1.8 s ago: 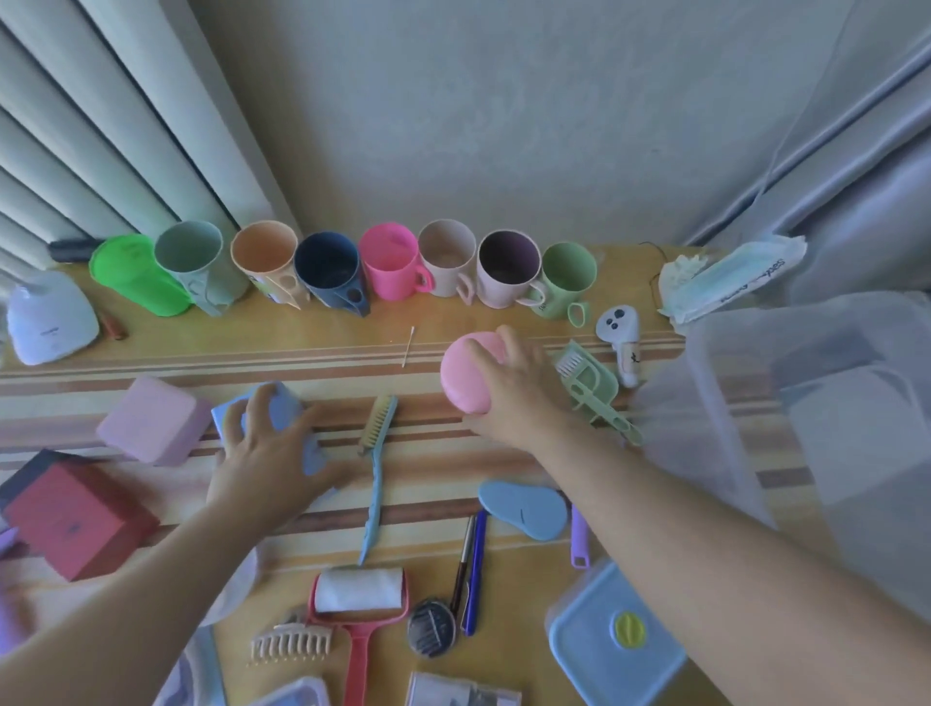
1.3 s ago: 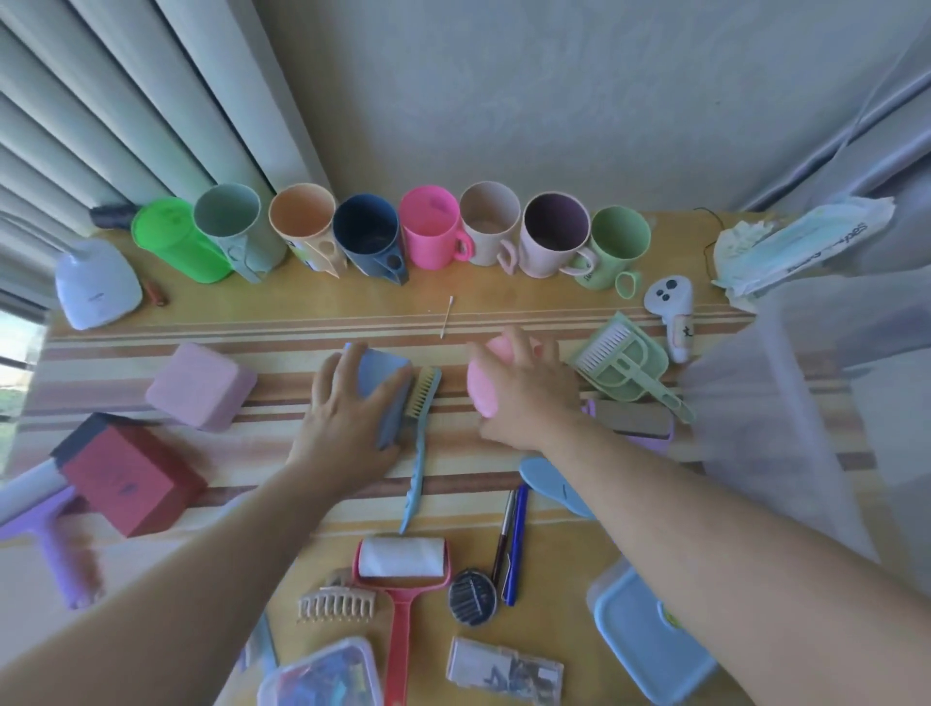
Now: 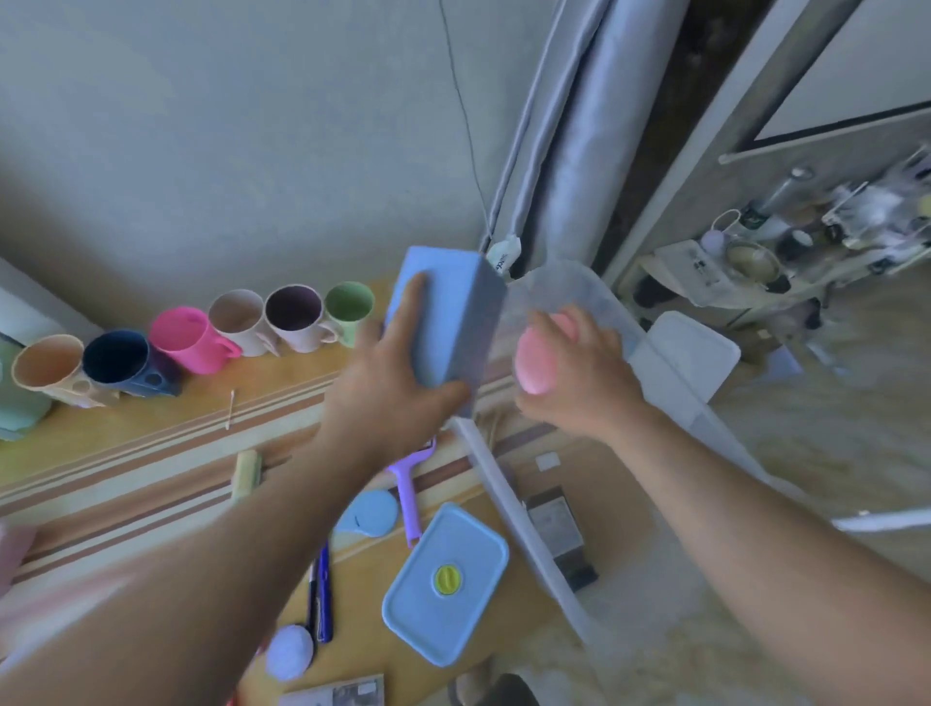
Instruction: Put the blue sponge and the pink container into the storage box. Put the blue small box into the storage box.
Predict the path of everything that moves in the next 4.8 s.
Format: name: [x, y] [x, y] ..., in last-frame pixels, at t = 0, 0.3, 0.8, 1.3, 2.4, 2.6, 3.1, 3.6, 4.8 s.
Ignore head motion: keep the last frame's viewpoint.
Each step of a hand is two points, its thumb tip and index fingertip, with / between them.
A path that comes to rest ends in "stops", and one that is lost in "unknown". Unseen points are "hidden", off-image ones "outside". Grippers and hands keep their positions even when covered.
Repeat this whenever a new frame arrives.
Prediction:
blue sponge block: [444, 323] [552, 357] [516, 362] [544, 356] [523, 360] stops
round pink container: [543, 354] [579, 424] [555, 402] [560, 410] stops
blue lidded box with yellow valve: [445, 582] [445, 582] [445, 582] [445, 582] [451, 582] [451, 582] [348, 518] [636, 410] [613, 473]
left hand: [460, 386]/[417, 270] [569, 399]/[549, 326] [534, 400]/[510, 335] [523, 383]/[547, 355] [428, 607]/[392, 587] [432, 611]/[408, 571] [346, 573]/[355, 484] [593, 348]/[582, 353] [589, 469]/[581, 452]
right hand: [522, 401]/[531, 316] [560, 461]/[565, 393] [529, 447]/[543, 372] [571, 457]/[548, 405] [455, 608]/[491, 565] [437, 608]/[481, 577] [353, 541]/[399, 462] [647, 409]/[631, 380] [585, 534]/[606, 436]

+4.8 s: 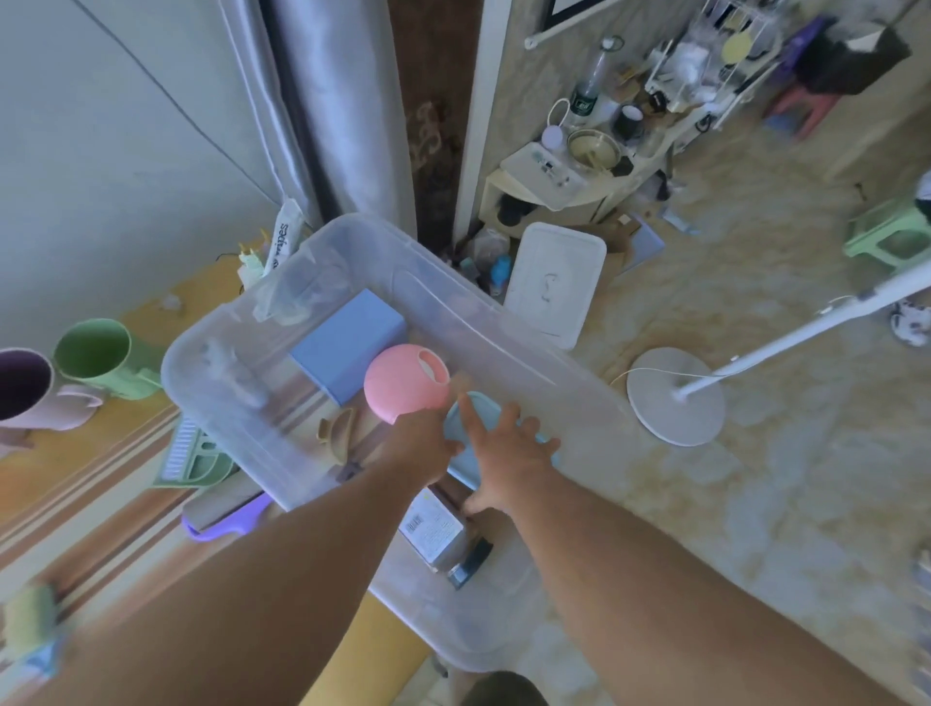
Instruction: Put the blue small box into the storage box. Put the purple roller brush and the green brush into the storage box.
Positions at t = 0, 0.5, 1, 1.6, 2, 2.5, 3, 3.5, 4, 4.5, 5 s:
blue lidded box with yellow valve: [480, 437] [473, 455] stops
purple roller with brown core: [228, 512] [228, 512] [228, 512] [240, 530] [81, 594] [381, 426] [320, 437] [291, 417] [303, 397] stops
green brush and dustpan set: [195, 454] [195, 454] [195, 454] [195, 454] [195, 454] [195, 454] [195, 454] [157, 487] [37, 410] [392, 429] [359, 447]
left hand: [457, 440]/[448, 422] [446, 436]/[436, 433] [224, 545]/[207, 486] [216, 587]/[183, 514] [201, 644]/[201, 599] [194, 654]/[195, 585] [234, 543]/[230, 489] [222, 517]/[249, 481] [128, 474]/[188, 439] [266, 453]/[320, 416] [220, 638]/[204, 560]
right hand: [469, 512]/[466, 397] [480, 503]/[444, 403] [232, 496]/[204, 465] [258, 575]/[254, 536] [130, 638]/[96, 586] [432, 429]/[407, 413] [382, 446]/[363, 442] [326, 407]/[298, 384] [210, 416]/[196, 422] [416, 424]/[399, 409] [370, 456]/[378, 423]

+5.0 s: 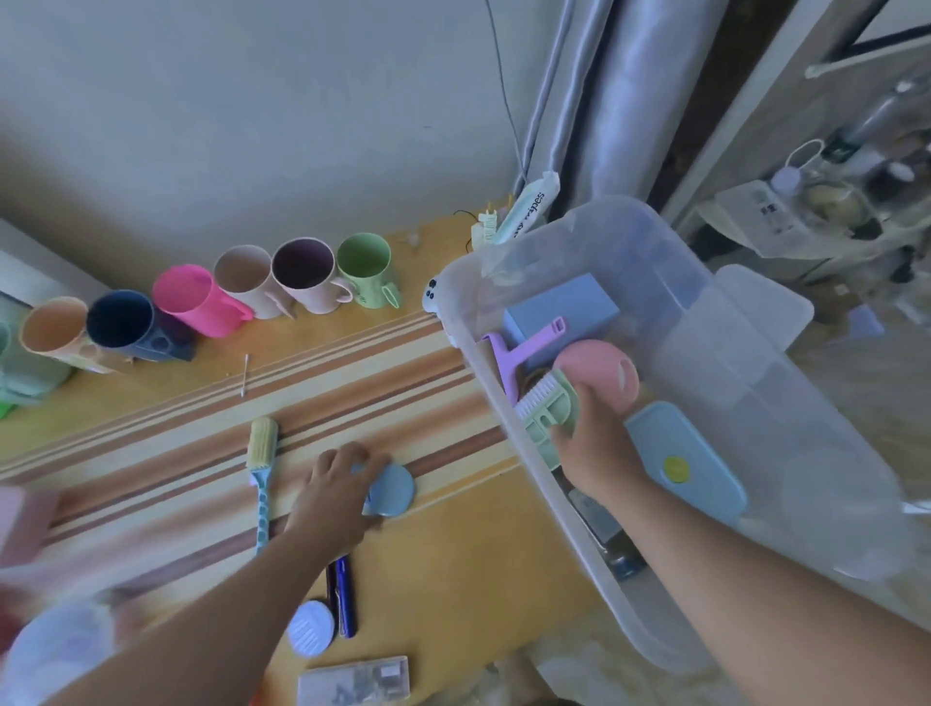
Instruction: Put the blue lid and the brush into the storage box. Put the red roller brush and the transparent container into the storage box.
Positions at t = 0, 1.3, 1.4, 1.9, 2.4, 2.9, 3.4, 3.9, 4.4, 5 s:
blue oval lid: [384, 491] [597, 478] [596, 479] [579, 508] stops
long blue-handled brush: [262, 473] [255, 475] [252, 471] [267, 421] [505, 329] [509, 368] [513, 401] [516, 430] stops
red lint roller: [230, 632] [230, 632] [230, 632] [230, 632] [230, 632] [230, 632] [228, 622] [207, 581] [126, 633] [299, 502]
round transparent container: [61, 649] [61, 649] [61, 649] [61, 649] [61, 649] [61, 649] [61, 649] [61, 649] [64, 647] [168, 482]
left hand: [381, 524]/[387, 455] [271, 514]/[242, 504] [268, 505]/[254, 501] [300, 444]/[290, 440] [511, 378]/[489, 360] [209, 653]/[202, 590] [222, 631]/[231, 575] [221, 599]/[216, 565] [91, 694]/[31, 595] [184, 553]/[147, 430]
right hand: [554, 424]/[568, 398] [609, 525]/[615, 481] [602, 524]/[623, 485] [573, 467]/[597, 462] [546, 399]/[556, 443] [555, 476]/[563, 498] [376, 477]/[356, 456] [243, 620]/[251, 510] [184, 650]/[182, 549] [325, 554]/[349, 431]

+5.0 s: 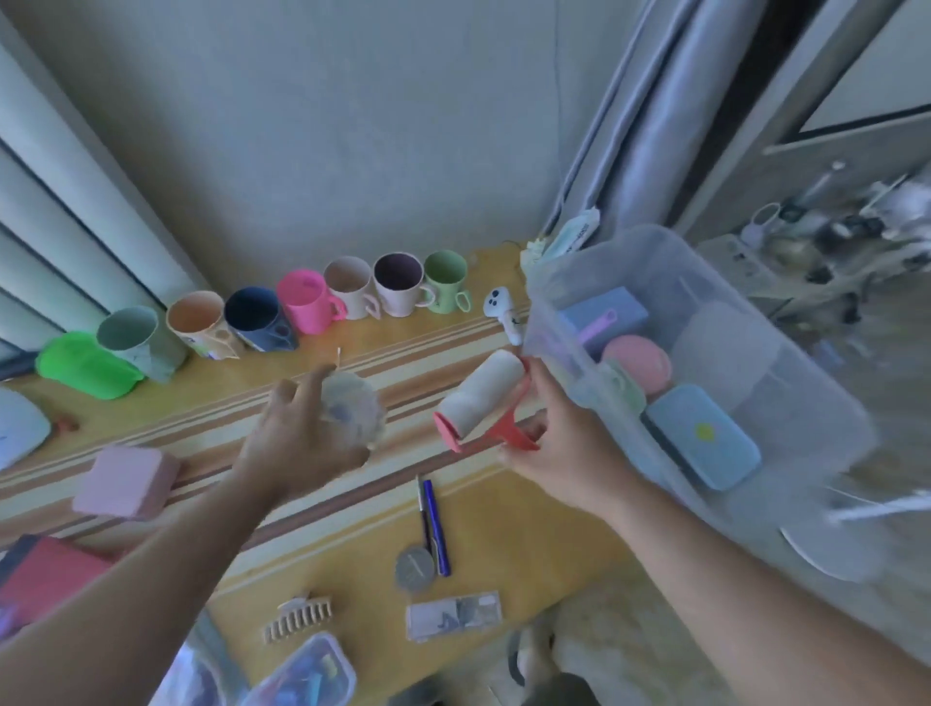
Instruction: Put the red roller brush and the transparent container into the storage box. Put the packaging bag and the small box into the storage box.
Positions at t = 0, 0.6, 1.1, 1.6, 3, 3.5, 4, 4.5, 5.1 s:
red lint roller: [484, 402] [648, 422] [659, 400] [592, 342] hidden hidden [590, 356] stops
round transparent container: [349, 410] [670, 286] [644, 293] stops
clear packaging bag: [196, 673] [196, 673] [196, 673] [196, 673] [196, 673] [187, 656] [280, 464] [741, 298] [654, 400]
small clear box of binder clips: [303, 678] hidden hidden hidden [296, 699] [310, 632] [403, 462] [721, 387] [653, 466]
left hand: [368, 459]/[339, 368] [696, 308]/[673, 237] [655, 320]/[657, 270] [561, 269]/[559, 233] outside/[130, 686] [225, 651]/[114, 610] [290, 484]/[260, 389] [682, 310]/[733, 278] [620, 383]/[656, 376]
right hand: [496, 445]/[514, 357] [674, 447]/[670, 379] [677, 424]/[686, 369] [589, 369]/[610, 337] outside/[292, 645] [326, 664]/[304, 596] [412, 511]/[407, 429] [724, 412]/[759, 367] [673, 500]/[700, 449]

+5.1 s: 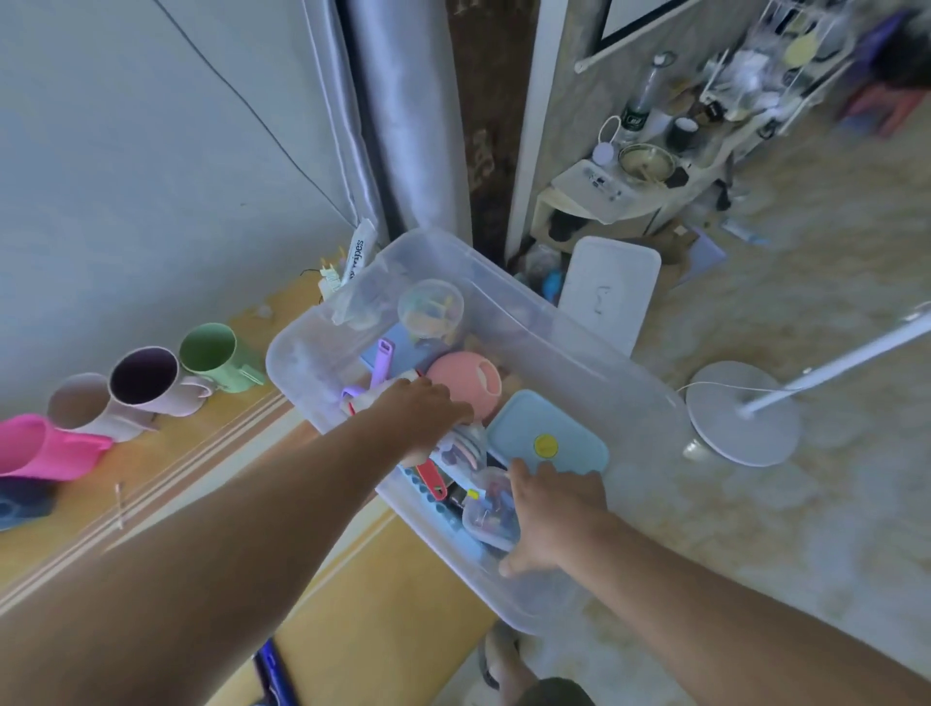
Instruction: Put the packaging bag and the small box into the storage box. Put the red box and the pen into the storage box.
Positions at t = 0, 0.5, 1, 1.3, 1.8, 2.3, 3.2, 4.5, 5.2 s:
clear packaging bag: [458, 451] [450, 499] [441, 503] stops
small clear box of binder clips: [493, 509] [535, 444] [508, 432] [522, 441] stops
red box with black end: outside outside outside outside outside outside outside [464, 384] [458, 382]
blue and black pens: [274, 675] [274, 675] [274, 675] [274, 675] [274, 675] outside [123, 654] [504, 437] [523, 395]
small round dark case: outside outside outside outside outside [232, 701] [177, 643] hidden [512, 436]
left hand: [423, 438]/[466, 411] [453, 465]/[463, 456] [442, 442]/[478, 431] [125, 564]/[149, 528] outside outside outside [459, 416]/[463, 349] [450, 430]/[467, 386]
right hand: [498, 570]/[527, 484] [534, 491]/[565, 418] [472, 465]/[506, 395] [251, 558]/[236, 527] outside/[237, 665] outside [149, 705]/[126, 649] [516, 461]/[499, 445] [513, 428]/[534, 409]

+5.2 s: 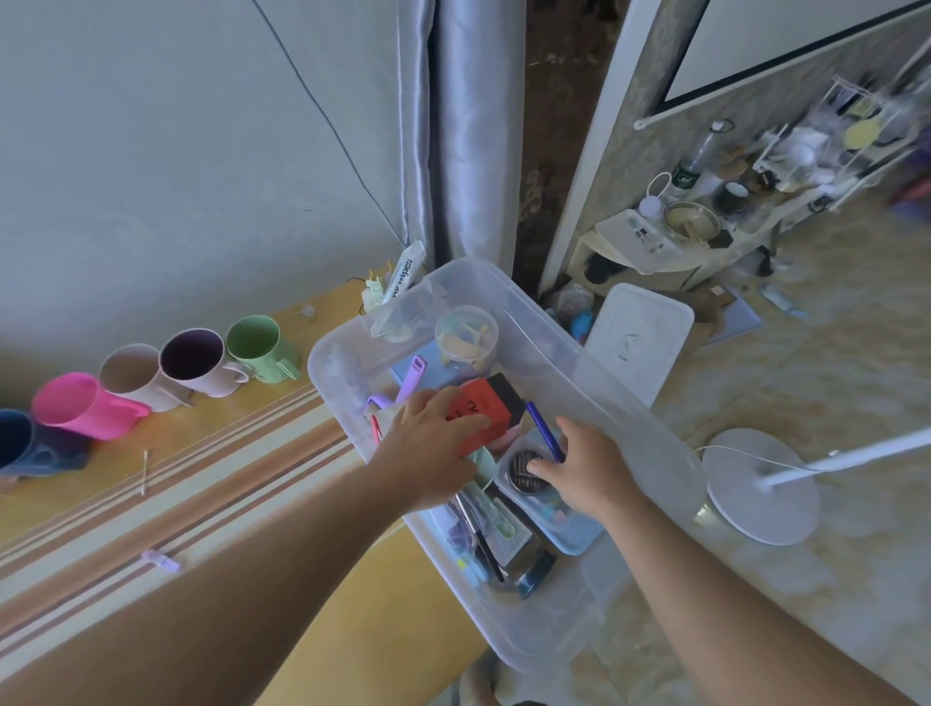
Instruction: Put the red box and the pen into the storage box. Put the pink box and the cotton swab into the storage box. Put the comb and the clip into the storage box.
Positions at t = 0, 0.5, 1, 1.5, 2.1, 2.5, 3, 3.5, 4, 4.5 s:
red box with black end: [483, 409] [458, 432] stops
blue and black pens: [544, 432] [490, 451] hidden hidden hidden hidden hidden hidden hidden hidden
square pale pink box: outside outside outside outside [164, 501] [458, 371] [466, 392] stops
small lilac clip: [160, 560] [156, 562] [152, 564] [212, 532] [315, 476] [549, 456] [554, 472] [558, 488] [558, 488] hidden
beige comb-toothed hair claw: outside outside outside outside outside outside outside outside outside [342, 471]
flat clear case of clips: outside outside outside outside outside outside outside outside outside [488, 453]
left hand: [469, 454]/[492, 414] [188, 558]/[198, 512] outside outside [172, 558]/[110, 445] [462, 417]/[451, 294] [449, 427]/[450, 352] outside/[77, 671] outside [334, 507]/[330, 445]
right hand: [529, 463]/[552, 447] [366, 466]/[362, 439] [129, 586]/[141, 555] [162, 606]/[154, 617] [306, 485]/[288, 483] [551, 461]/[542, 462] [519, 448]/[526, 416] [215, 691]/[218, 634] outside [468, 507]/[485, 495]

